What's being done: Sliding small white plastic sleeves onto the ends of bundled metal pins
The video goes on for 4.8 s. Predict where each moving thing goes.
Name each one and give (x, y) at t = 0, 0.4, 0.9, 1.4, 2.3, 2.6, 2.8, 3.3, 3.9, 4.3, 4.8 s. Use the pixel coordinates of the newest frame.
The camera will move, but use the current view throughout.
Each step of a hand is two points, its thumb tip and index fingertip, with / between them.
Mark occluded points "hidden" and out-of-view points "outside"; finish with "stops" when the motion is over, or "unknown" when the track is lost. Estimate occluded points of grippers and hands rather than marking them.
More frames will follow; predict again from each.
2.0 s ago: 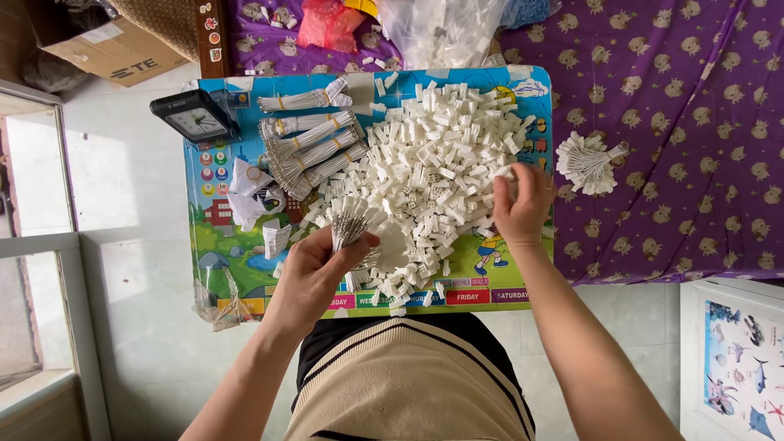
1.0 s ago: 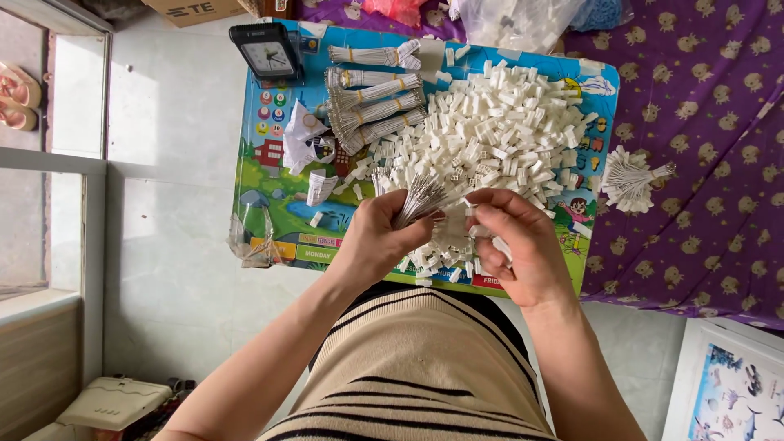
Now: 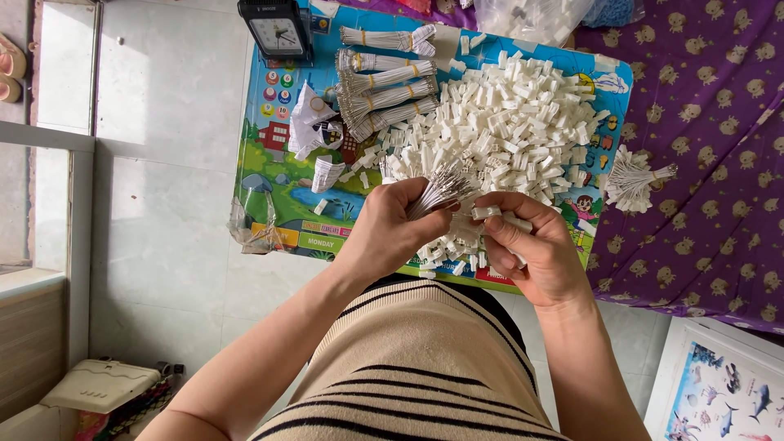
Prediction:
bundle of white wires with metal pins: (436, 194) (435, 191) (442, 188) (436, 177) (447, 193) (448, 190) (449, 191) (438, 181) (430, 181) (434, 188) (441, 197)
handful of small white plastic sleeves: (506, 223) (505, 223) (500, 221) (529, 222) (523, 228) (520, 230) (516, 229) (522, 228) (520, 226) (517, 238) (519, 244)
left hand: (449, 217)/(430, 229) (446, 217)/(430, 226) (456, 216)/(437, 225) (460, 201)/(437, 218) (465, 219)/(431, 237) (466, 221)/(435, 238) (465, 222)/(436, 239) (452, 196)/(439, 218) (446, 211)/(432, 219) (449, 207)/(426, 220) (449, 220)/(429, 220)
right hand: (490, 222)/(480, 208) (489, 223)/(478, 209) (476, 216)/(467, 204) (524, 207)/(506, 184) (495, 209)/(485, 201) (492, 210)/(488, 203) (484, 214)/(484, 206) (524, 189)/(501, 175) (516, 197)/(501, 184) (495, 205)/(486, 198) (498, 213)/(487, 201)

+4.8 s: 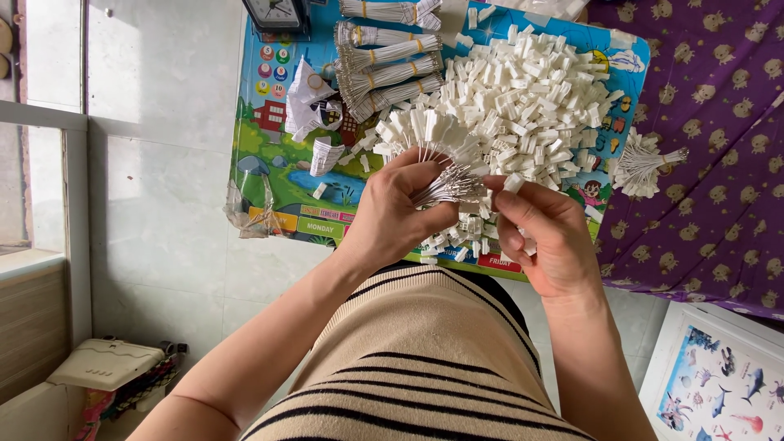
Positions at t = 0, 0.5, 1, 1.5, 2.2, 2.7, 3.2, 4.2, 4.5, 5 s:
bundle of white wires with metal pins: (445, 184) (443, 186) (444, 186) (444, 186) (448, 185) (428, 159) (447, 188) (451, 185) (454, 192) (441, 170)
handful of small white plastic sleeves: (526, 233) (531, 229) (523, 232) (511, 235) (499, 239) (508, 237) (523, 243) (518, 227) (513, 226) (533, 227)
left hand: (453, 208)/(432, 208) (453, 207)/(439, 205) (452, 206)/(440, 205) (455, 207)/(441, 203) (462, 208)/(442, 214) (449, 186)/(431, 208) (457, 213)/(434, 227) (453, 210)/(434, 220) (467, 213)/(446, 233) (455, 189)/(431, 208)
right hand: (504, 201)/(493, 187) (524, 189)/(502, 173) (509, 198)/(490, 186) (494, 203)/(477, 194) (482, 202)/(468, 198) (503, 199)/(477, 190) (519, 217)/(497, 172) (483, 218)/(483, 204) (467, 221)/(471, 210) (562, 177)/(533, 165)

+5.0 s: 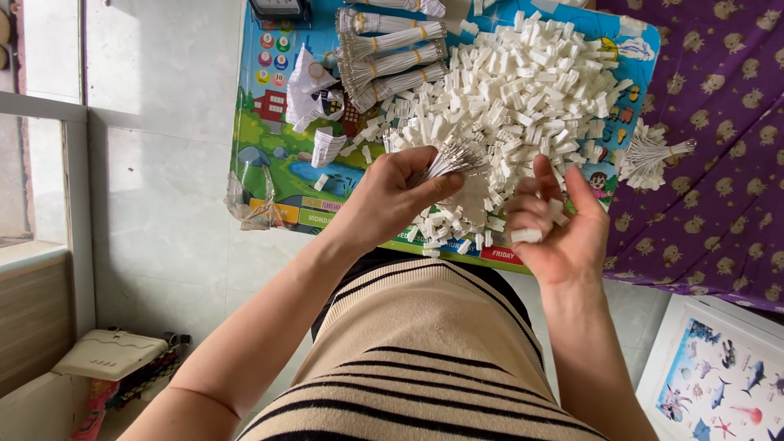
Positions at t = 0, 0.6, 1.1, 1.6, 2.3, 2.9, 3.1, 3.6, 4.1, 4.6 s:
handful of small white plastic sleeves: (539, 220) (538, 210) (541, 203) (529, 203) (525, 224) (510, 230) (505, 229) (500, 232) (532, 206) (531, 233)
left hand: (461, 182)/(436, 202) (462, 186)/(438, 197) (458, 187)/(422, 206) (474, 188)/(447, 211) (464, 201)/(442, 213) (456, 200)/(438, 213) (457, 199)/(435, 213) (460, 196)/(440, 208) (466, 177)/(444, 200) (468, 194)/(439, 208)
right hand: (569, 170)/(540, 158) (511, 196)/(505, 171) (499, 198)/(517, 187) (488, 190)/(502, 179) (513, 182)/(504, 186) (492, 187)/(489, 192) (481, 187)/(481, 191) (491, 183)/(486, 190) (544, 171)/(520, 157) (515, 191)/(504, 180)

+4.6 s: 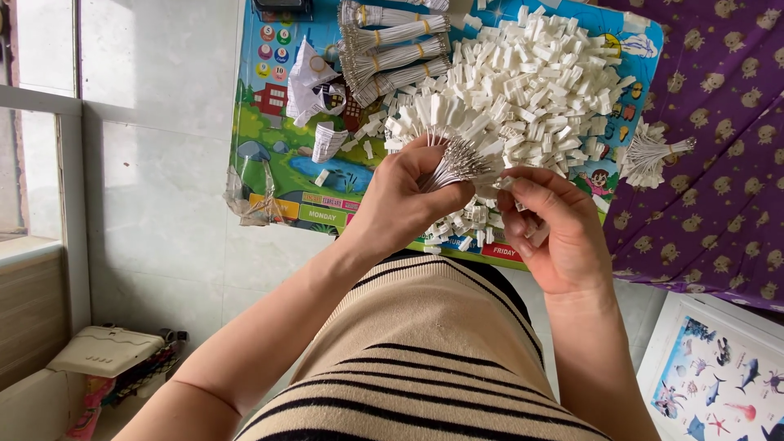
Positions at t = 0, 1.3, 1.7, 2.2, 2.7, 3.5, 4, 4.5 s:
bundle of white wires with metal pins: (451, 165) (458, 149) (453, 161) (458, 160) (448, 155) (451, 157) (456, 158) (467, 170)
handful of small white plastic sleeves: (535, 228) (548, 210) (545, 226) (528, 223) (521, 214) (530, 225) stops
left hand: (474, 188)/(445, 202) (469, 168)/(454, 184) (467, 191)/(450, 197) (480, 186)/(455, 198) (473, 181)/(457, 191) (474, 185)/(458, 193) (477, 185)/(461, 190) (480, 199)/(466, 200)
right hand: (520, 186)/(508, 174) (553, 171)/(521, 148) (527, 181)/(515, 179) (505, 190)/(498, 188) (493, 193)/(493, 182) (526, 199)/(520, 184) (525, 195)/(511, 185) (526, 190)/(501, 195)

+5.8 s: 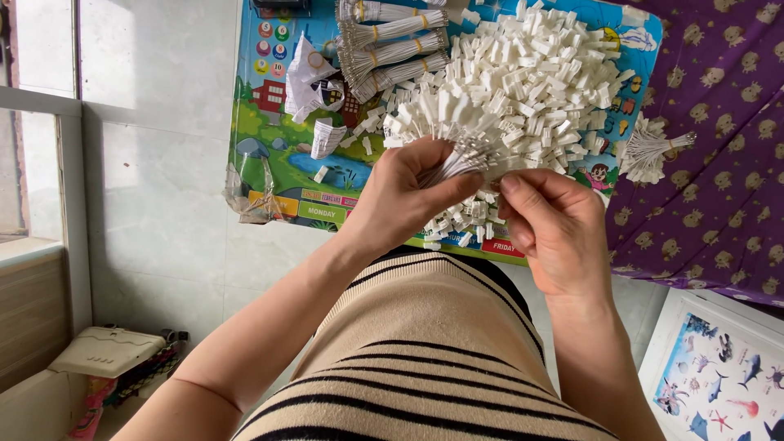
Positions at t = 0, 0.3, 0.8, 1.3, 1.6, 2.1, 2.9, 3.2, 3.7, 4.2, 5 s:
bundle of white wires with metal pins: (458, 159) (456, 150) (455, 152) (454, 150) (465, 170) (477, 173) (462, 156) (460, 172) (463, 165) (467, 168) (454, 159)
handful of small white plastic sleeves: (533, 218) (535, 226) (532, 221) (537, 225) (529, 219) (522, 225) (539, 189) (530, 200) (532, 204) (521, 205) (524, 190)
left hand: (475, 181)/(454, 194) (464, 174)/(449, 187) (464, 176)/(451, 187) (462, 177)/(444, 184) (474, 191)/(463, 185) (482, 188)/(474, 186) (472, 178)/(460, 189) (469, 199)/(439, 203) (478, 185)/(435, 200) (472, 193)/(437, 200) (466, 184)/(440, 197)
right hand: (508, 178)/(499, 178) (517, 193)/(509, 165) (517, 195)/(507, 171) (525, 211)/(508, 172) (528, 192)/(518, 189) (514, 180)/(506, 195) (540, 195)/(540, 171) (514, 201)/(517, 175) (502, 200)/(517, 179) (489, 201)/(501, 180) (521, 195)/(514, 160)

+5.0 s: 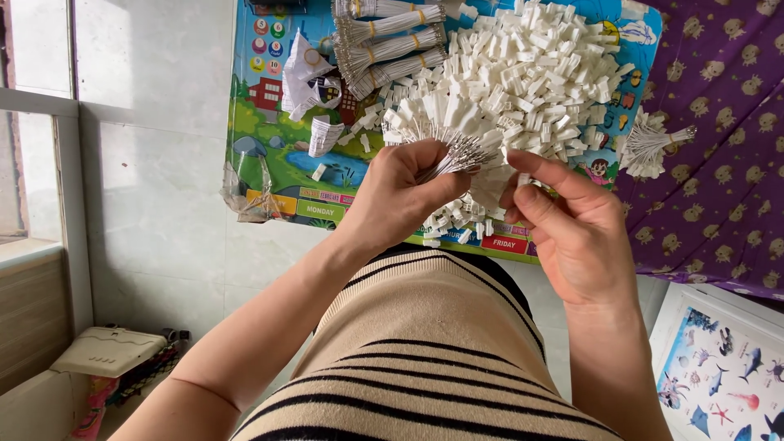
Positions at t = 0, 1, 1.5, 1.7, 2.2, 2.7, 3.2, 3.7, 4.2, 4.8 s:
bundle of white wires with metal pins: (453, 156) (452, 152) (460, 152) (440, 132) (411, 123) (424, 111) (418, 100) (433, 124) (438, 138) (435, 132)
handful of small white plastic sleeves: (524, 186) (500, 192) hidden hidden hidden hidden hidden hidden hidden hidden
handful of small white plastic sleeves: hidden hidden hidden hidden hidden (557, 152) (574, 135) (572, 160) (520, 175) (518, 188)
left hand: (465, 181)/(439, 194) (467, 174)/(430, 189) (477, 179)/(455, 192) (455, 157)/(450, 172) (429, 141)/(437, 143) (442, 125)/(450, 129) (435, 119)/(441, 123) (450, 141)/(437, 170) (450, 162)/(425, 181) (458, 159)/(431, 176)
right hand: (521, 192)/(513, 157) (484, 201)/(521, 160) (481, 198)/(507, 164) (492, 193)/(519, 166) (547, 152)/(599, 113) (544, 153)/(564, 139) (562, 138)/(573, 127) (594, 133)/(578, 116) (493, 154)/(483, 150) (505, 162)/(490, 154)

